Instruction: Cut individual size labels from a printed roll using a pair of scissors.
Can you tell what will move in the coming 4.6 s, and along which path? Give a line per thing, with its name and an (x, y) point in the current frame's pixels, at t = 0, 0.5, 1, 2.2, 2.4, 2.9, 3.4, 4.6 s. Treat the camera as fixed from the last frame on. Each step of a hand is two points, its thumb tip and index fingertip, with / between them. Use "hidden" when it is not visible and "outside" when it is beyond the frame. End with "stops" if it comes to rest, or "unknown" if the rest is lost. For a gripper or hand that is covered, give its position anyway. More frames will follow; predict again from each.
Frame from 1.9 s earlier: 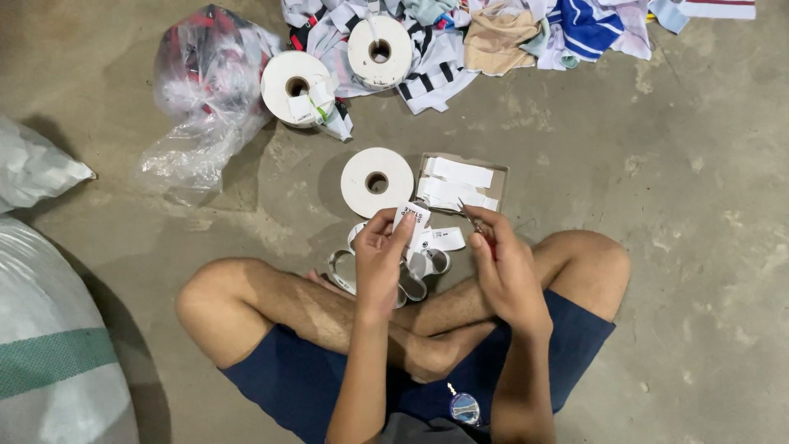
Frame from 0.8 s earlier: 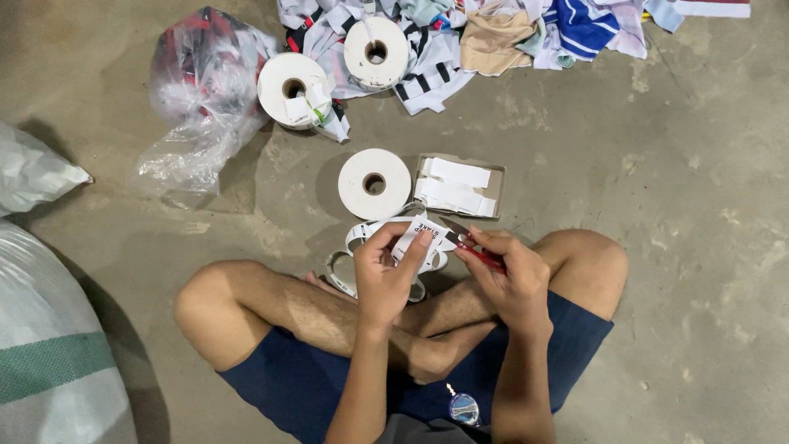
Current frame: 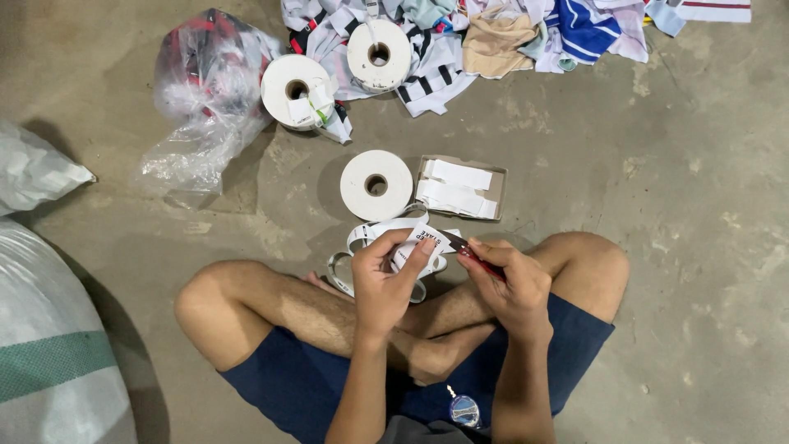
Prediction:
red-handled thread snips: (470, 253) (472, 254) (475, 255) (516, 215) (489, 232) (468, 225) (484, 220) (479, 182)
unrolled strip of printed labels: (365, 247) (365, 247) (365, 247) (365, 247) (365, 247) (365, 247) (365, 247) (384, 252)
small stack of white labels: (422, 245) (426, 247) (429, 250) (472, 210) (450, 226) (419, 225) (423, 227) (449, 198)
left hand: (432, 242)/(429, 240) (437, 246)/(435, 242) (439, 247)/(437, 244) (423, 223)/(431, 209) (400, 215)/(447, 226) (416, 226)/(411, 221) (418, 238)/(416, 232) (431, 299)/(450, 282)
right hand: (459, 254)/(473, 246) (459, 255)/(474, 245) (461, 255)/(475, 249) (499, 209)/(492, 213) (466, 225)/(462, 232) (434, 236)/(459, 234) (454, 224)/(473, 231) (480, 185)/(481, 185)

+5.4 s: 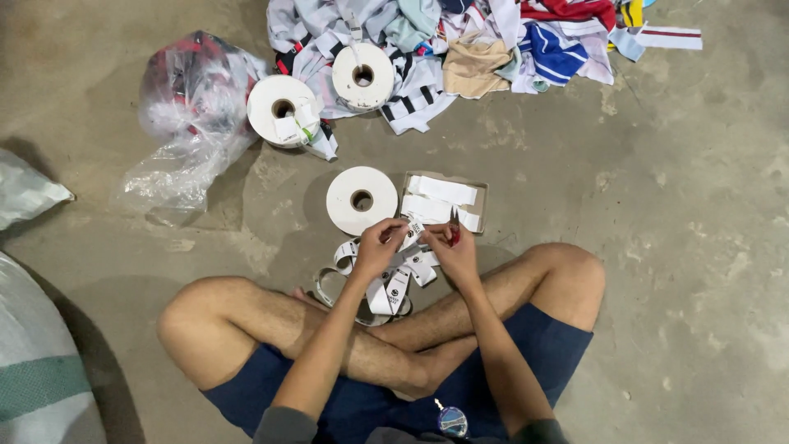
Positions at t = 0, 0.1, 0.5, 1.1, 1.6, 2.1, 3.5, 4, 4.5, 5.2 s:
red-handled thread snips: (454, 227) (459, 226) (468, 225) (461, 227) (464, 223) (462, 225) (452, 234) (449, 236) (456, 243) (503, 261)
unrolled strip of printed labels: (392, 269) (393, 268) (388, 261) (397, 270) (405, 266) (408, 264) (399, 259) (396, 258) (403, 261) (375, 264)
left hand: (409, 228)/(409, 223) (410, 229)/(409, 223) (259, 254)/(258, 259) (424, 245)/(420, 239) (422, 246)/(418, 241) (424, 249)/(420, 247) (411, 234)/(410, 231) (400, 228)/(395, 217) (414, 242)/(405, 218) (439, 251)/(436, 247)
right hand: (422, 232)/(448, 239) (428, 229)/(453, 239) (434, 223)/(458, 235) (435, 233)/(452, 238) (436, 226)/(458, 232) (429, 231)/(454, 237) (418, 239)/(447, 246) (416, 244)/(445, 248) (418, 239)/(448, 249) (445, 251)/(485, 269)

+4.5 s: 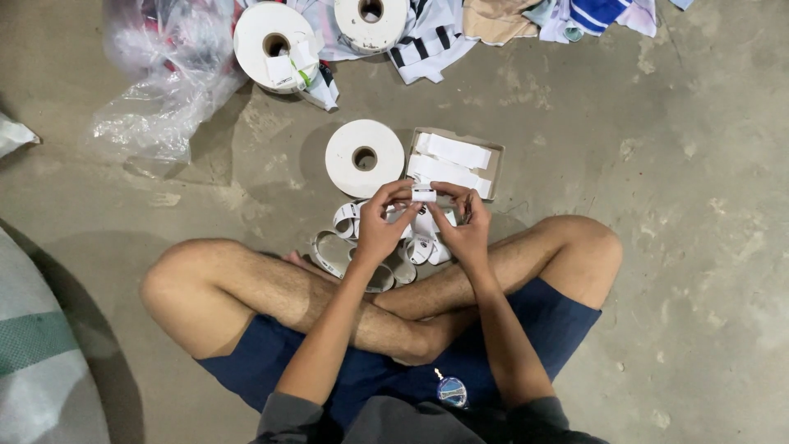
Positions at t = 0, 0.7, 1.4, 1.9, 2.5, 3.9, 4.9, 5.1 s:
red-handled thread snips: (466, 210) (522, 234) (530, 261) (540, 266) (543, 268) (546, 269) (530, 266) (536, 261)
unrolled strip of printed labels: (412, 228) (381, 232) (398, 226) (399, 222) stops
left hand: (420, 206)/(412, 180) (453, 221)/(450, 216) (449, 246)/(443, 237) (455, 251)/(450, 243) (448, 249)/(445, 243) (450, 249)/(455, 248) (445, 248)/(452, 249) (438, 249)/(443, 250)
right hand: (425, 203)/(457, 215) (459, 220)/(501, 241) (461, 241)/(506, 268) (466, 245)/(514, 270) (468, 242)/(514, 273) (474, 244)/(518, 273) (450, 249)/(499, 273) (459, 248)/(509, 272)

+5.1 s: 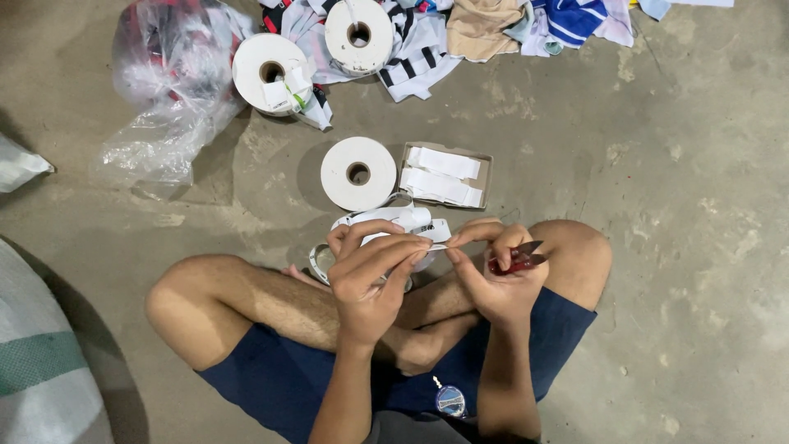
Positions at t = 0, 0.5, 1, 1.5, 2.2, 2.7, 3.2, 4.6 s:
left hand: (423, 249)/(428, 249) (423, 240)/(427, 242) (423, 244)/(425, 243) (428, 241)/(427, 235) (433, 241)/(435, 234) (432, 244)/(434, 241) stops

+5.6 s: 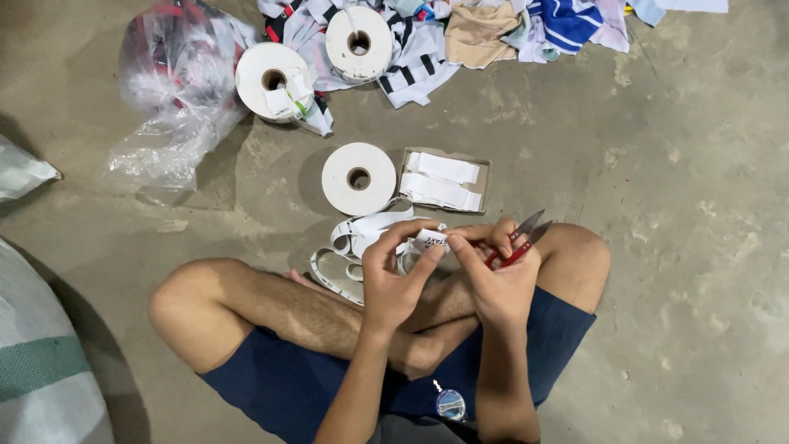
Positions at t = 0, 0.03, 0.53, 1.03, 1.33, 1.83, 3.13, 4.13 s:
red-handled thread snips: (518, 242) (519, 242) (456, 234) (443, 236) (446, 236) (445, 237) (452, 244) (456, 251)
unrolled strip of printed labels: (376, 234) (376, 234) (395, 238) (393, 239) (394, 238) (393, 238) (376, 229) (366, 234)
left hand: (438, 242)/(435, 228) (441, 243)/(436, 229) (392, 215)/(399, 215) (388, 216)/(397, 219) (397, 222)/(404, 224) (388, 222)/(400, 223) (403, 230)/(409, 236) (405, 235)/(412, 237)
right hand: (451, 236)/(491, 252) (453, 235)/(493, 252) (442, 231)/(438, 207) (434, 243)/(438, 213) (433, 243)/(439, 214) (433, 246)/(438, 217) (441, 246)/(455, 237) (444, 255)/(458, 243)

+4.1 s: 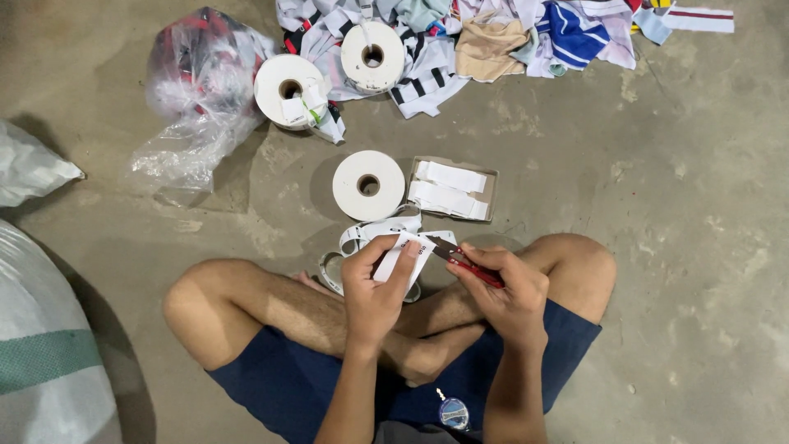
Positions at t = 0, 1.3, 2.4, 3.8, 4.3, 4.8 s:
red-handled thread snips: (462, 259) (500, 238) (480, 237) (458, 253) stops
unrolled strip of printed labels: (376, 238) (351, 258) stops
small stack of white labels: (403, 258) (406, 246) (417, 242) (395, 245) (403, 250) (407, 254)
left hand: (413, 242)/(419, 244) (421, 239)/(422, 232) (416, 243)/(414, 237) (396, 230)/(393, 227) (408, 235)/(403, 231) (412, 239)/(407, 237)
right hand: (450, 262)/(465, 251) (466, 248)/(476, 228) (488, 242)/(465, 222) (449, 260)/(452, 232) stops

